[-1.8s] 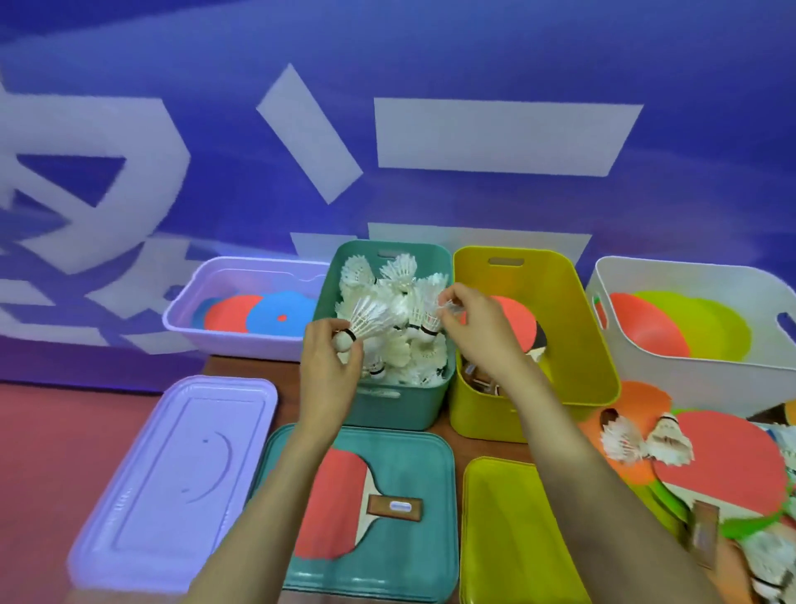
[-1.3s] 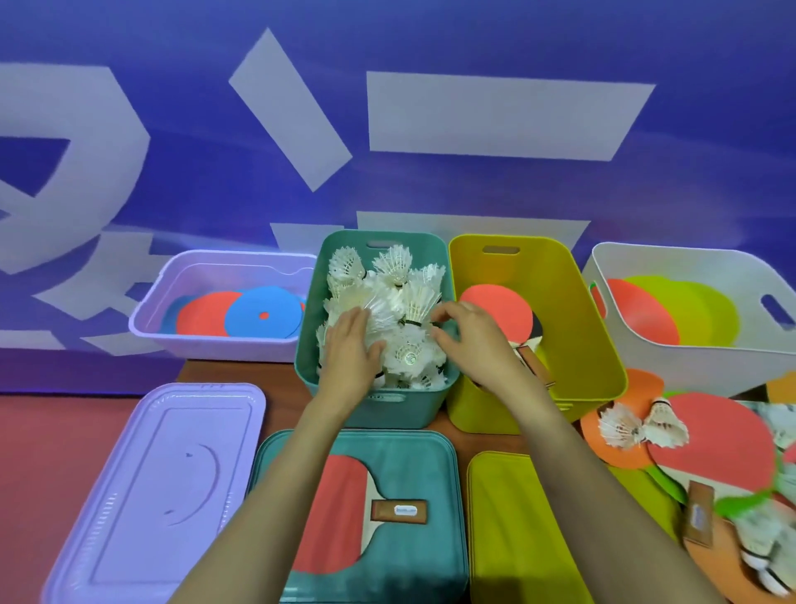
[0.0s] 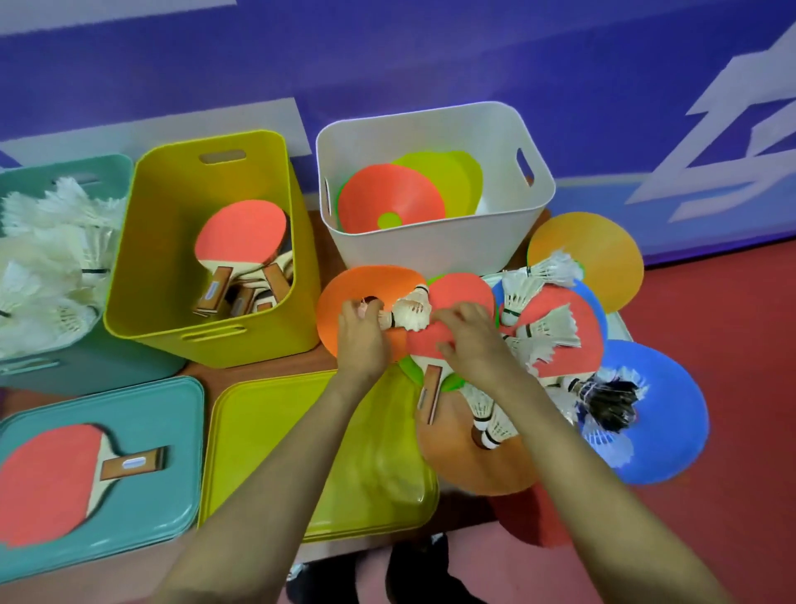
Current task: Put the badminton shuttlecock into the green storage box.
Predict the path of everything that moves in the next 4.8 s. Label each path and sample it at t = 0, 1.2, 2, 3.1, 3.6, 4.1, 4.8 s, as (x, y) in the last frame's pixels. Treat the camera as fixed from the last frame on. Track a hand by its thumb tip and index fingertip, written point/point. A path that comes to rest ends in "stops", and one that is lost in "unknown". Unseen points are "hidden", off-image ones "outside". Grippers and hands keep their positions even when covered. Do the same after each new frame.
white feather shuttlecock: (377, 316) (234, 283) outside hidden hidden hidden hidden
white feather shuttlecock: (412, 309) (307, 232) (64, 183) (100, 184) stops
left hand: (378, 333)/(379, 307) (221, 299)/(214, 274) outside (16, 232)/(31, 218) (276, 331)/(289, 314) (445, 405)/(448, 382) (467, 413)/(468, 399)
right hand: (439, 340)/(432, 309) (317, 253)/(317, 241) (39, 189)/(44, 181) (79, 207)/(83, 183) (330, 320)/(337, 297) (495, 386)/(501, 353) (506, 413)/(505, 393)

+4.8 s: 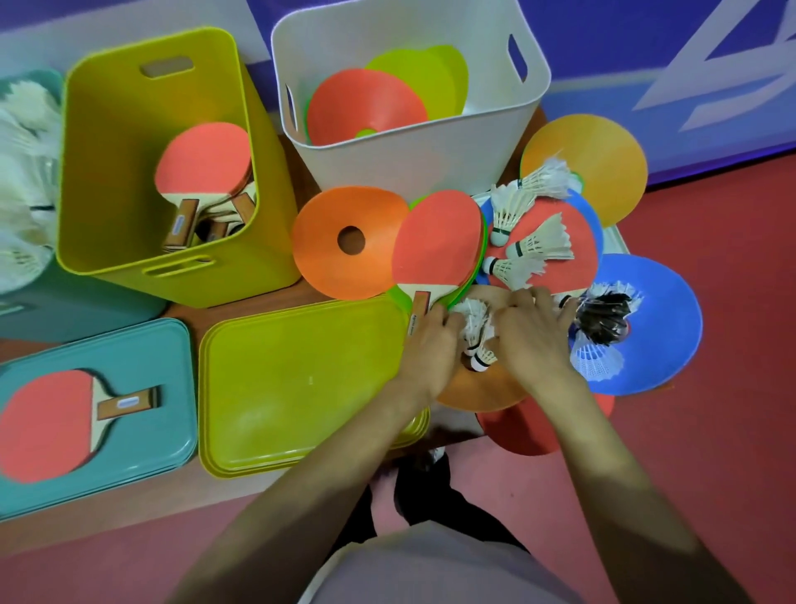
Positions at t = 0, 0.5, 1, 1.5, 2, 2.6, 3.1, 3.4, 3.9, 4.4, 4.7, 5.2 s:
white feather shuttlecock: (470, 321) (386, 281) (69, 243) outside outside outside hidden hidden hidden hidden hidden hidden
white feather shuttlecock: hidden (429, 287) (153, 211) outside outside outside hidden hidden hidden hidden hidden hidden
white feather shuttlecock: (484, 354) (484, 354) (484, 354) (484, 354) (484, 354) (484, 354) (484, 354) (484, 354) (484, 354) (460, 334) (449, 319) (379, 265)
white feather shuttlecock: (512, 269) (512, 269) (512, 269) (512, 269) (512, 269) (512, 269) (512, 269) (512, 269) (509, 271) (505, 272) (504, 271) (432, 233)
left hand: (455, 337)/(457, 324) (388, 304)/(379, 302) (101, 269)/(105, 266) outside outside outside outside (214, 230)/(220, 195) (433, 322)/(435, 288) (436, 322)/(439, 319) (437, 300)/(433, 302) (349, 248)/(355, 249)
right hand: (494, 334)/(494, 315) (438, 291)/(436, 293) (168, 217)/(176, 215) outside outside outside (38, 158)/(32, 118) (304, 198)/(315, 165) (479, 265)/(491, 237) (521, 279)/(516, 253) (520, 280)/(508, 256) (452, 234)/(425, 214)

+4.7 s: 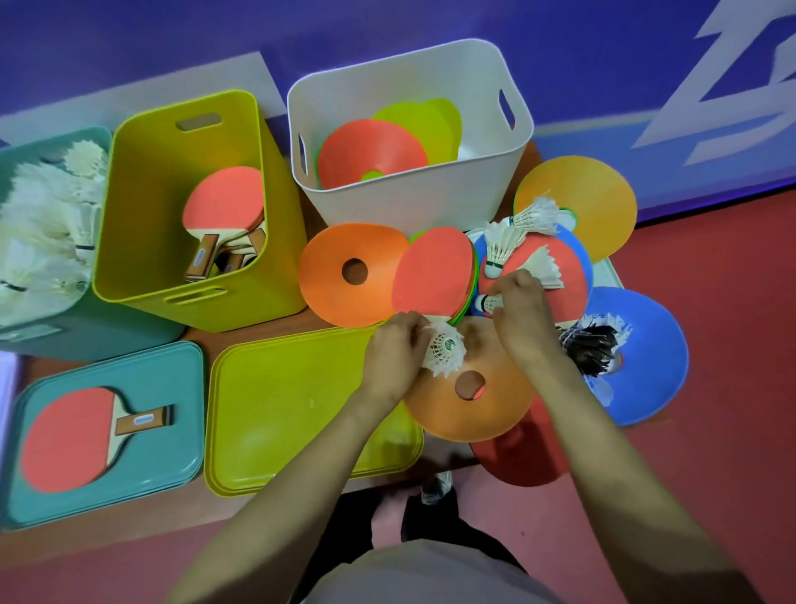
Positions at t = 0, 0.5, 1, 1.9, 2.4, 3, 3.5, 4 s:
white feather shuttlecock: (443, 347) (371, 297) (103, 252) outside outside outside outside hidden
white feather shuttlecock: (494, 303) (418, 268) (171, 238) (9, 214) (59, 212) hidden hidden hidden
left hand: (429, 329)/(426, 331) (345, 281)/(350, 282) (69, 260)/(67, 263) outside outside/(7, 242) outside/(19, 226) outside (232, 289)/(238, 260)
right hand: (508, 312)/(498, 288) (436, 269)/(412, 252) (199, 238)/(178, 230) (15, 229)/(5, 210) (51, 234)/(52, 216) (37, 233)/(67, 219) (62, 220)/(60, 192) (332, 275)/(351, 251)

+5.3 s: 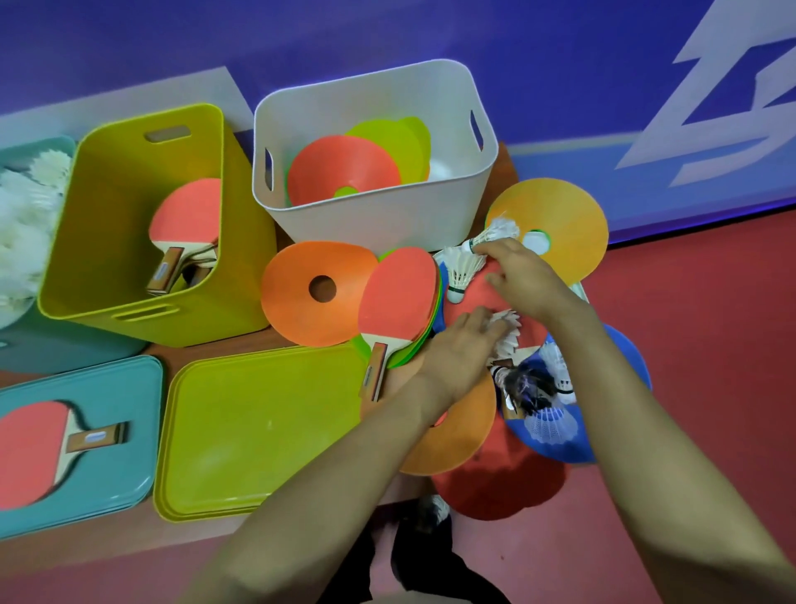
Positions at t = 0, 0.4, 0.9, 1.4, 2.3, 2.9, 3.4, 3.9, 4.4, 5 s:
white feather shuttlecock: (504, 333) (444, 305) (311, 282) outside outside outside outside outside stops
white feather shuttlecock: (461, 270) (460, 265) (379, 265) (26, 229) outside outside outside hidden hidden hidden
white feather shuttlecock: (498, 233) (498, 233) (498, 233) (498, 233) (498, 233) (498, 233) (498, 233) (498, 233) (498, 233) (461, 244)
left hand: (474, 344)/(500, 320) (427, 332)/(427, 322) (301, 311)/(292, 312) outside outside outside outside (87, 259)/(90, 232) (397, 320)/(404, 291) (463, 260)/(453, 237)
right hand: (492, 274)/(478, 245) (469, 275)/(467, 254) (393, 269)/(391, 265) (51, 246)/(50, 241) outside (9, 253)/outside outside (163, 244)/(168, 203) (464, 311)/(473, 279) (507, 298)/(510, 275)

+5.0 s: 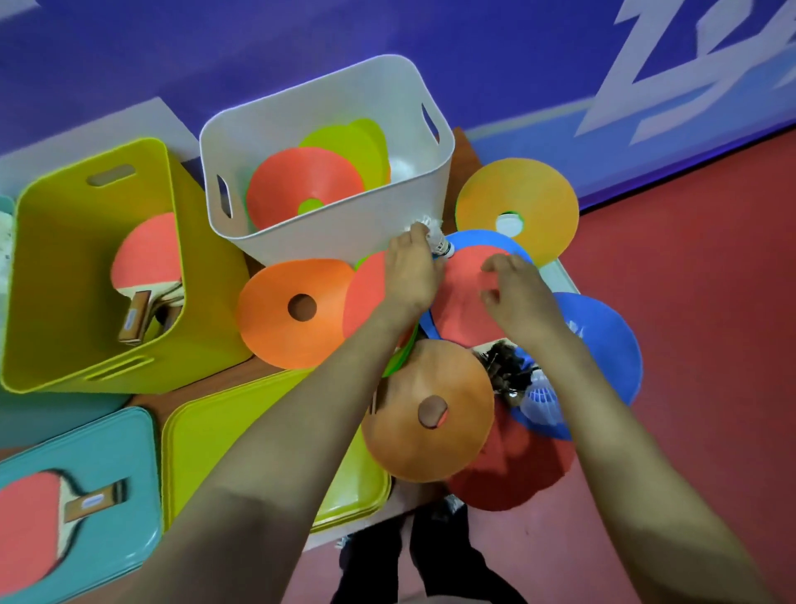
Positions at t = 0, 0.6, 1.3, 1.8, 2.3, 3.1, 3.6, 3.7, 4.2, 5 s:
white feather shuttlecock: (434, 239) (486, 322) (475, 325) (455, 308) (214, 365) outside outside outside hidden hidden
black feather shuttlecock: (505, 369) (505, 369) (507, 373) (497, 339) (249, 352) outside outside outside outside outside
left hand: (439, 257)/(424, 235) (476, 344)/(478, 338) (499, 363)/(485, 359) (447, 339)/(466, 326) (188, 383)/(182, 355) outside outside outside outside (400, 387)/(398, 361)
right hand: (488, 289)/(488, 264) (527, 364)/(523, 342) (526, 368)/(518, 355) (513, 357)/(509, 356) (259, 375)/(268, 364) outside outside outside outside (444, 342)/(440, 317)

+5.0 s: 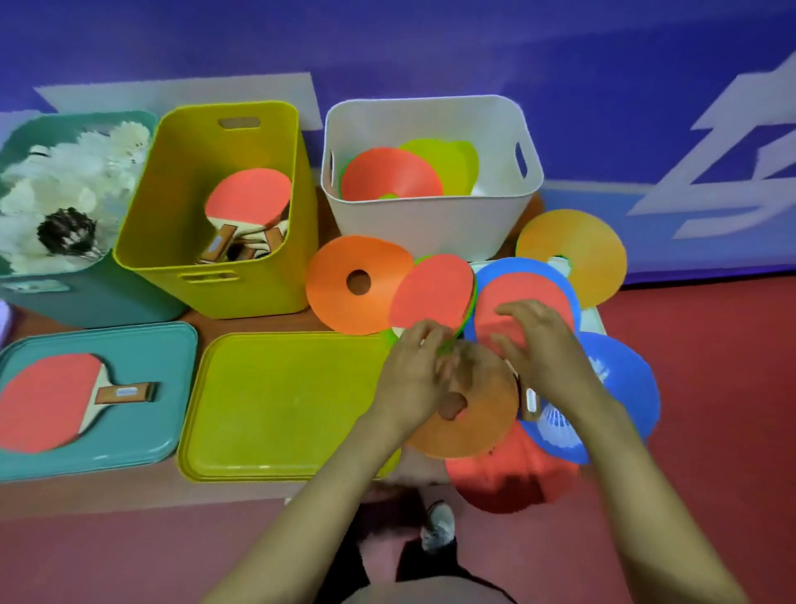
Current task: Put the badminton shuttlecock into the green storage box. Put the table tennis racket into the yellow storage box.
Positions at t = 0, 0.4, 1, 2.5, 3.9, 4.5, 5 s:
white plastic shuttlecock: (558, 423) (558, 423) (563, 413) outside (53, 133) (41, 143) (41, 143)
frayed white feather shuttlecock: (597, 370) (571, 364) (570, 379) (58, 155) (112, 132) (96, 134) (96, 134)
left hand: (454, 359)/(451, 341) (532, 396)/(522, 374) (544, 395)/(535, 398) outside (55, 132)/(74, 158) outside/(13, 206) (100, 402)/(111, 389)
right hand: (496, 336)/(496, 315) (578, 371)/(568, 344) (599, 378)/(580, 364) (73, 166)/(59, 159) (100, 136)/(114, 121) (54, 196)/(57, 177) (135, 383)/(139, 358)

